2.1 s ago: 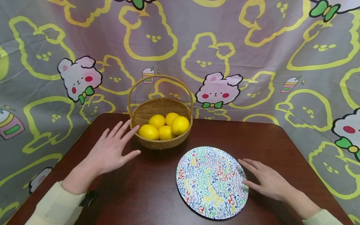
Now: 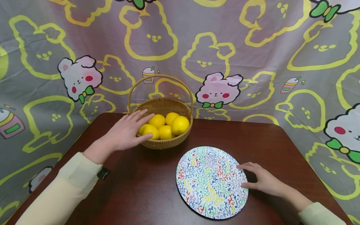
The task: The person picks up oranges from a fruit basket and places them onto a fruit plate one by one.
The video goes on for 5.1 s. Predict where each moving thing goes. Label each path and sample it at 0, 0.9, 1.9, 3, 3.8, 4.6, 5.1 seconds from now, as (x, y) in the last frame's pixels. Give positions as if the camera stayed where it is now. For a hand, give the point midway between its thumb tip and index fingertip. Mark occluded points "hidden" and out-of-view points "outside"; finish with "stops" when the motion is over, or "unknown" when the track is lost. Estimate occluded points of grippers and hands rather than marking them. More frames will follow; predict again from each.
left hand: (152, 125) (161, 116) (174, 116) (181, 120) (185, 125) (183, 126) (182, 123)

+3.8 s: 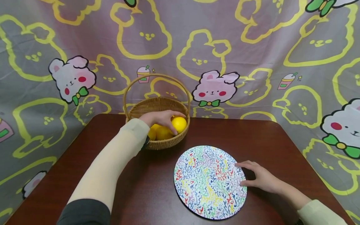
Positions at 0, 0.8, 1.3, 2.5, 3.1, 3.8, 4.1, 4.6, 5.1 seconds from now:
yellow-orange citrus fruit: (178, 125) (177, 125) (176, 123) (174, 121) (190, 133) (202, 146) (206, 150) (210, 153) (209, 153)
left hand: (181, 125) (180, 126) (179, 123) (177, 121) (193, 134) (205, 148) (209, 152) (212, 155) (211, 155)

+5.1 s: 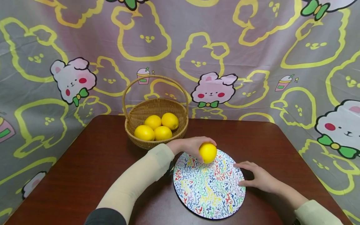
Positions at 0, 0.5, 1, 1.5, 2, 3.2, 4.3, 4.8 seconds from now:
left hand: (210, 155) (209, 154) (208, 154) (208, 154) (211, 154) (180, 133) (151, 123) (149, 126)

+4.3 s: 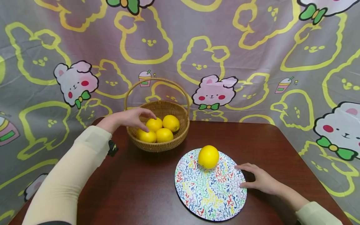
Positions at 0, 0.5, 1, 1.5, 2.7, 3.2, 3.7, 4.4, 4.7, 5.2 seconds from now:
yellow-orange citrus fruit: (146, 136) (146, 136) (146, 136) (148, 136) (147, 131) (151, 127) (158, 130) (169, 136) (172, 139) (178, 147)
left hand: (152, 125) (150, 128) (151, 133) (153, 138) (152, 131) (155, 128) (163, 130) (173, 138) (176, 141) (182, 149)

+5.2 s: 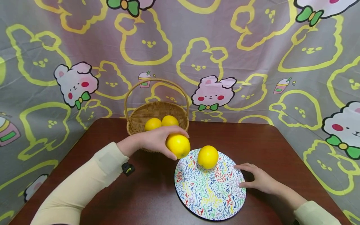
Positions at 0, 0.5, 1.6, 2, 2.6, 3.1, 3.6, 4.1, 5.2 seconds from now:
yellow-orange citrus fruit: (178, 146) (182, 153) (188, 166) (188, 166) (188, 167) (187, 168) (186, 169) (185, 169) (183, 172)
left hand: (182, 149) (186, 155) (192, 169) (192, 168) (192, 170) (191, 170) (190, 171) (189, 170) (185, 163)

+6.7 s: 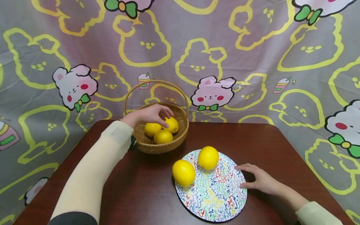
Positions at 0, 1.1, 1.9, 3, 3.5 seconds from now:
left hand: (171, 122) (167, 132) (165, 137) (163, 140) (164, 136)

